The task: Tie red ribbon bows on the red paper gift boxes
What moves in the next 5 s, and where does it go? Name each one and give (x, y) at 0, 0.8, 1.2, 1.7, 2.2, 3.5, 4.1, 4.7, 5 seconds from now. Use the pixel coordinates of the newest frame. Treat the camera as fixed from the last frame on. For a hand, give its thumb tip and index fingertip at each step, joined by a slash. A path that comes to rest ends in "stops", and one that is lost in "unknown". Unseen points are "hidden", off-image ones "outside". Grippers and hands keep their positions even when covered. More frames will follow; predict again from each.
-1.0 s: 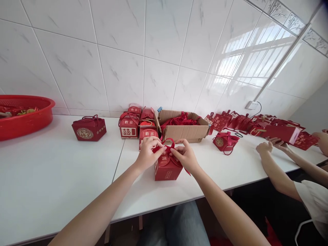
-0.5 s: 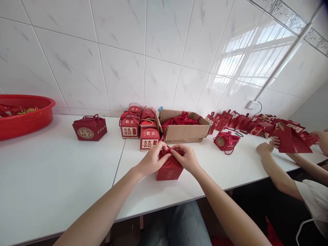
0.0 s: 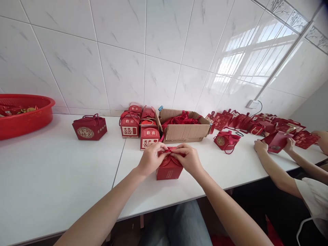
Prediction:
red paper gift box: (169, 167) (169, 169) (168, 169) (167, 172) stops
red satin ribbon: (169, 152) (169, 151) (171, 150) (172, 159) (171, 160) (163, 164) (170, 160) (175, 161) (174, 162)
left hand: (167, 152)/(166, 151) (168, 149)/(167, 147) (171, 155)/(169, 153) (169, 156)/(173, 157) (167, 159)/(171, 159) (161, 153)/(166, 152) (167, 154)/(171, 155) (175, 157)/(171, 161) (174, 157)/(169, 161)
right hand: (172, 153)/(169, 153) (170, 152)/(172, 159) (172, 151)/(171, 157) (180, 154)/(175, 154) (178, 157)/(178, 155) (180, 163)/(164, 162) (179, 153)/(172, 147) (182, 165)/(192, 174) (179, 174)/(189, 183)

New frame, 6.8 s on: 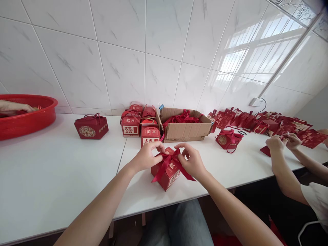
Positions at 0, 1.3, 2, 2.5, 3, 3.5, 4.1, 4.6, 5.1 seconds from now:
red paper gift box: (166, 170) (173, 172) (173, 171) (173, 172) stops
red satin ribbon: (170, 159) (174, 160) (173, 159) (172, 160) (172, 163) (173, 163) (176, 163) stops
left hand: (162, 156)/(164, 155) (170, 159)/(171, 151) (171, 152)/(170, 145) (171, 152)/(169, 147) (171, 151)/(166, 145) (171, 152)/(167, 146) (176, 156)/(170, 151) (176, 158)/(171, 151) (176, 162)/(172, 149)
right hand: (180, 155)/(175, 150) (178, 160)/(175, 150) (177, 159)/(170, 156) (180, 162)/(170, 160) (183, 162)/(171, 165) (183, 162)/(172, 159) (180, 154)/(181, 153) (180, 154)/(184, 154) (184, 153)/(185, 152)

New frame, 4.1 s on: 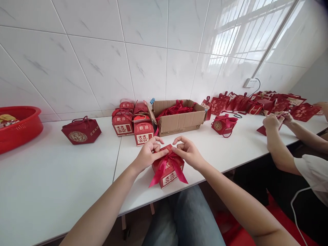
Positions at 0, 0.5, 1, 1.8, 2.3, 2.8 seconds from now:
red paper gift box: (168, 168) (168, 168) (168, 167) (167, 168) (222, 134) (223, 119)
red satin ribbon: (169, 156) (169, 156) (169, 156) (166, 159) (226, 127) (226, 113)
left hand: (169, 149)/(164, 145) (170, 151)/(164, 145) (170, 155)/(165, 143) (151, 140)/(152, 137) (161, 143)/(160, 143) (163, 142)/(161, 142)
right hand: (172, 147)/(175, 145) (173, 148)/(177, 146) (177, 146)/(178, 144) (180, 178)/(167, 146) (220, 139)/(231, 131) (217, 129)/(221, 128)

